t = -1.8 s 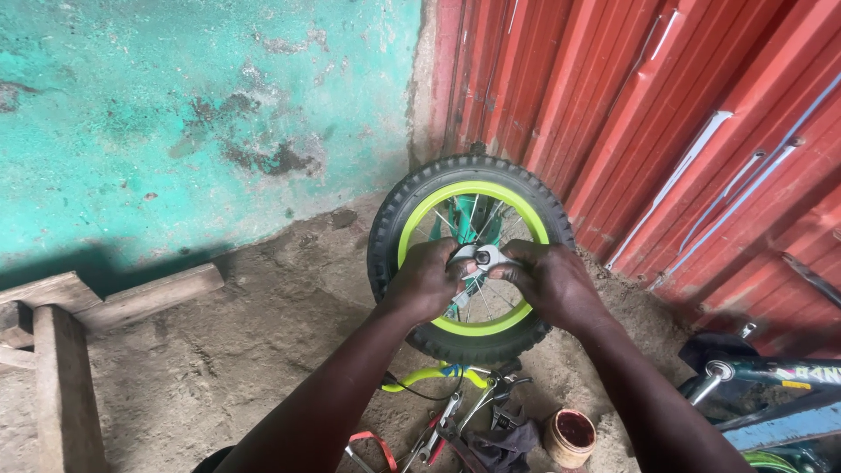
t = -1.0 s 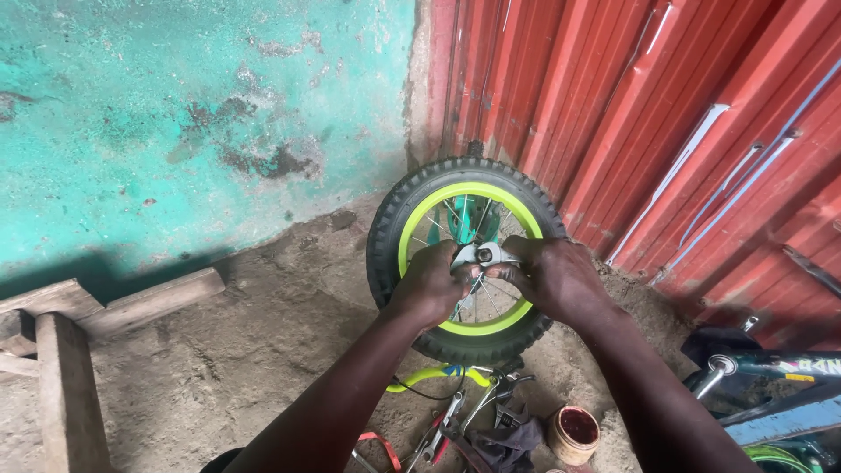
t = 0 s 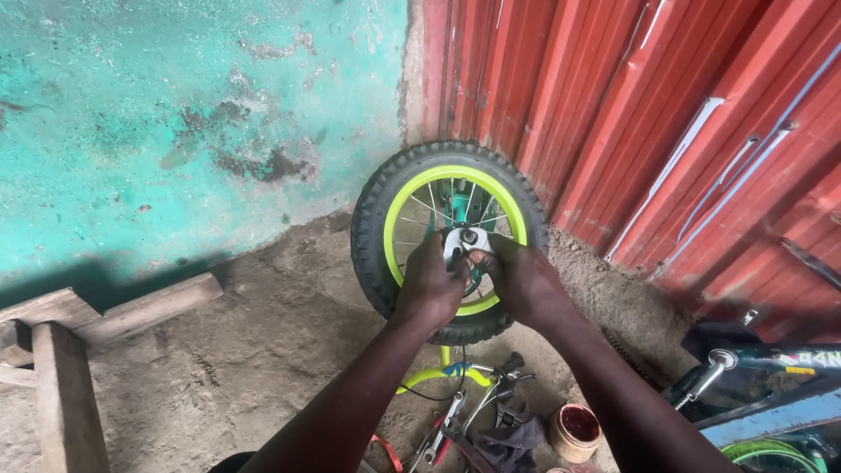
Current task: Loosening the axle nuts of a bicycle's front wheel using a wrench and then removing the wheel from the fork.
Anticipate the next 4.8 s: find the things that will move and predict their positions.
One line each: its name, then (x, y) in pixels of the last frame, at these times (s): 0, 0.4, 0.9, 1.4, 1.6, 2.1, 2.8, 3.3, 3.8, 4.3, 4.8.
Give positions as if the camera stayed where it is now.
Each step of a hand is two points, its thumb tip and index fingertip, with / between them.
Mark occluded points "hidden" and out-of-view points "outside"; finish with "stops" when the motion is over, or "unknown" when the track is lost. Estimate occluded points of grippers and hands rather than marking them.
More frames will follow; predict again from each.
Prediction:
small bicycle wheel with neon yellow rim: (452, 242) (457, 239) (458, 237) (457, 237) (459, 238) (458, 237) (476, 234) (483, 220) (503, 172) (506, 181) (475, 182)
silver open-ended wrench: (481, 242) (484, 241) (485, 240) (484, 238) (485, 240) (486, 238) (583, 204) (574, 180) hidden hidden hidden
flat wrench with blue handle: (451, 246) (454, 245) (454, 244) (454, 243) (455, 244) (455, 244) (411, 325) (401, 271) (391, 214) (398, 213) (405, 213)
left hand: (464, 259)/(456, 250) (468, 255)/(457, 249) (475, 252)/(463, 252) (477, 249)/(461, 252) (482, 251)/(463, 252) (478, 253)/(461, 254) (464, 220)/(460, 237) (450, 229)/(439, 223) (421, 184)/(417, 204) (510, 200)/(470, 170) (420, 202)/(423, 192)
right hand: (474, 257)/(484, 262) (479, 251)/(489, 265) (482, 249)/(493, 268) (475, 246)/(489, 269) (482, 249)/(494, 270) (477, 244)/(492, 272) (534, 180)/(551, 212) (506, 216)/(526, 213) (608, 193)/(584, 193) (544, 207)/(503, 224) (475, 241)/(452, 250)

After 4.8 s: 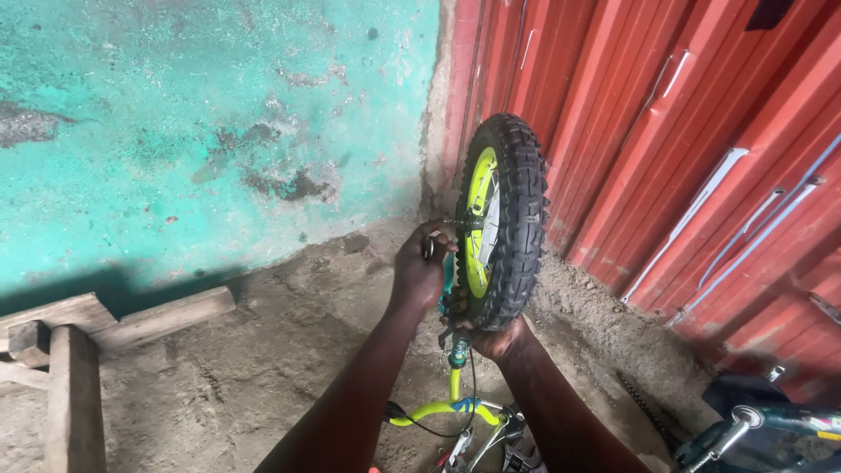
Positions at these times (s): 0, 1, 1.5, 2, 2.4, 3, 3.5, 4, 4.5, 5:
small bicycle wheel with neon yellow rim: (501, 222) (497, 245) (532, 201) (522, 211) (504, 236) (497, 251) stops
flat wrench with blue handle: (428, 248) (449, 246) (455, 215) (451, 221) (447, 240) (443, 249) (445, 252) (446, 254) (447, 264) (450, 261)
left hand: (445, 239)/(448, 229) (453, 242)/(457, 235) (476, 204)/(479, 189) (469, 209)/(472, 200) (450, 235)/(456, 225) (450, 248)/(453, 242) (452, 252)/(454, 246) (454, 255)/(459, 251) (459, 256)/(453, 263) (465, 267)/(452, 255)
right hand: (497, 281)/(472, 288) (483, 298)/(473, 304) (489, 298)/(476, 303) (494, 295)/(480, 302) (499, 294)/(482, 302) (487, 303)/(472, 308) (488, 311)/(474, 309) (495, 311)/(485, 309) (552, 302)/(538, 320) (506, 267)/(505, 264)

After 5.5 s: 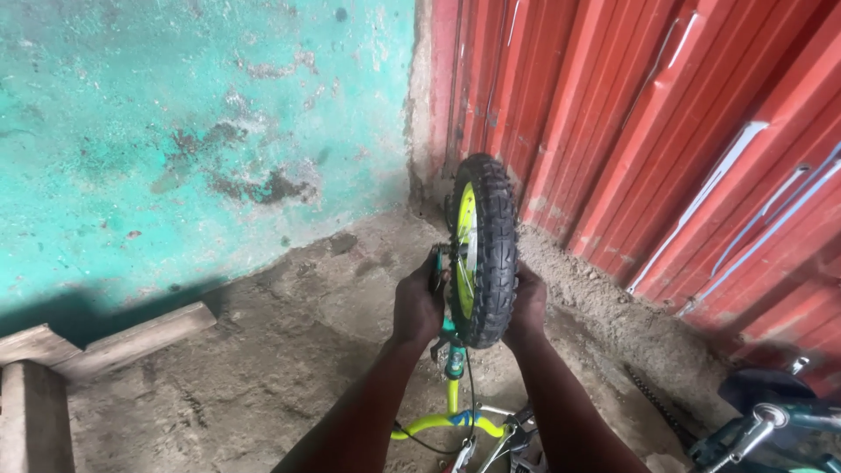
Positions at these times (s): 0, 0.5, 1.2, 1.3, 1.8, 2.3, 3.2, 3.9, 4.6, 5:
small bicycle wheel with neon yellow rim: (482, 251) (502, 247) (513, 250) (518, 246) (505, 251) (498, 251) (518, 261) (541, 250) stops
silver open-ended wrench: hidden hidden hidden hidden hidden (580, 292) (556, 379) (512, 384) (449, 426) (426, 425)
flat wrench with blue handle: hidden hidden hidden hidden hidden hidden (450, 386) (444, 463) outside outside
left hand: (454, 273)/(440, 250) (471, 267)/(462, 248) (458, 257)/(474, 253) (484, 269)/(474, 247) (473, 271)/(464, 252) (447, 282)/(429, 264) (472, 275)/(486, 298) (441, 408)/(441, 410) (438, 433)/(450, 438) (422, 426)/(425, 439)
right hand: (500, 268)/(493, 268) (518, 266)/(508, 264) (523, 272)/(513, 271) (523, 274)/(513, 271) (525, 272)/(513, 268) (551, 280)/(552, 291) (544, 299)/(544, 306) (535, 348)/(531, 344) (481, 441)/(481, 428) outside

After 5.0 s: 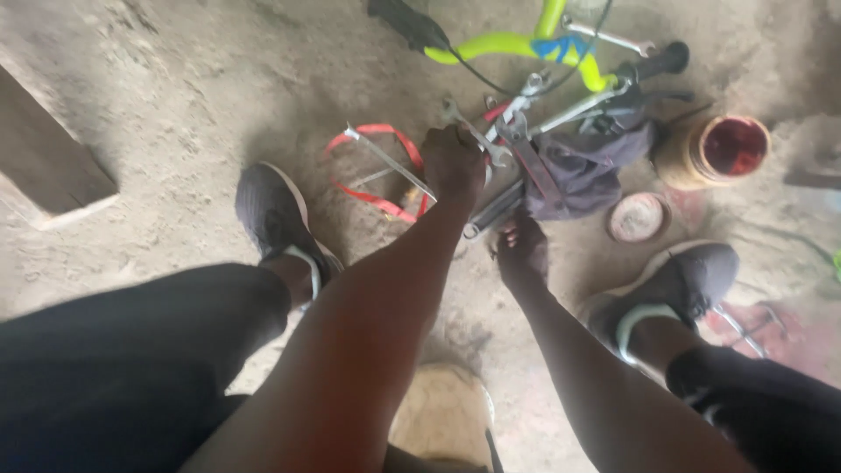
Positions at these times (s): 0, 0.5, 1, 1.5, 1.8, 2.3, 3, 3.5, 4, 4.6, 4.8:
left hand: (460, 128)/(462, 144) (494, 97)/(498, 90) (490, 95)/(488, 90) (564, 29)/(562, 31) outside outside unknown
right hand: (503, 231)/(512, 222) (509, 176)/(514, 174) (510, 129)/(504, 124) (588, 34)/(576, 44) outside unknown

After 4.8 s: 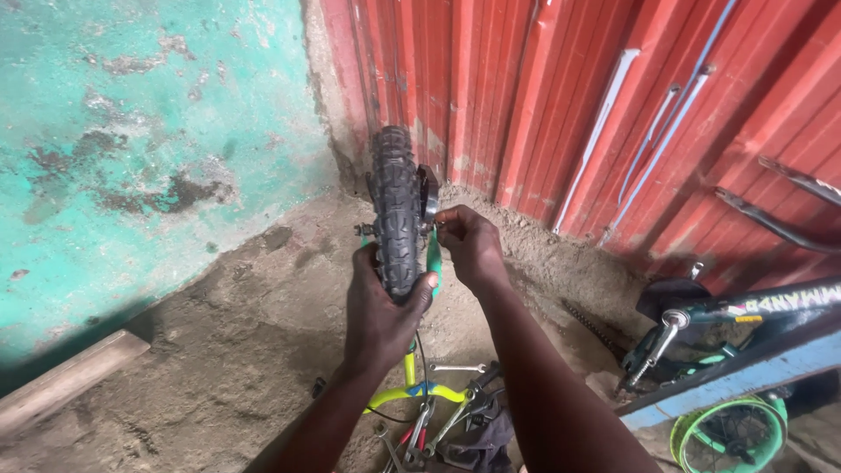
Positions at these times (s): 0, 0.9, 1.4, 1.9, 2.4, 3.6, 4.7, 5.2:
small bicycle wheel with neon yellow rim: (398, 217) (400, 232) stops
left hand: (440, 281)/(388, 253) (370, 247)/(373, 250) (359, 240)/(364, 227) (365, 239)/(369, 229) (368, 242)/(369, 229) (369, 238)/(367, 226) (361, 229)/(365, 221) (356, 233)/(364, 223)
right hand: (439, 241)/(434, 223) (449, 237)/(443, 221) (456, 231)/(460, 222) (449, 236)/(453, 219) (453, 229)/(451, 228) (457, 234)/(454, 227) (455, 229)/(453, 236) (460, 229)/(454, 250)

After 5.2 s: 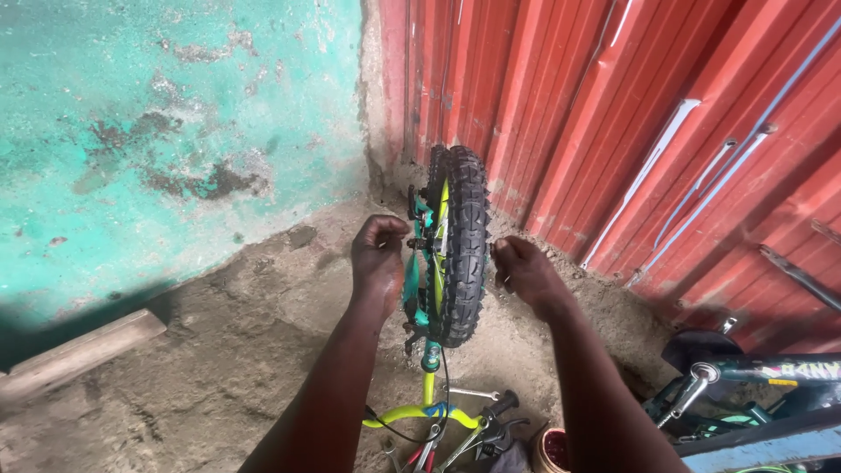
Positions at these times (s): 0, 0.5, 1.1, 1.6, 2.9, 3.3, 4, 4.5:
left hand: (399, 234)/(410, 226) (405, 242)/(414, 241) (409, 240)/(410, 234) (407, 242)/(411, 236) (405, 238)/(410, 249) (409, 240)/(411, 250) (418, 220)/(414, 250) (410, 228)/(418, 238)
right hand: (501, 244)/(492, 263) (504, 234)/(490, 267) (494, 249)/(490, 247) (497, 238)/(491, 251) (496, 247)/(491, 252) (497, 240)/(483, 260) (507, 229)/(490, 250) (496, 228)/(486, 238)

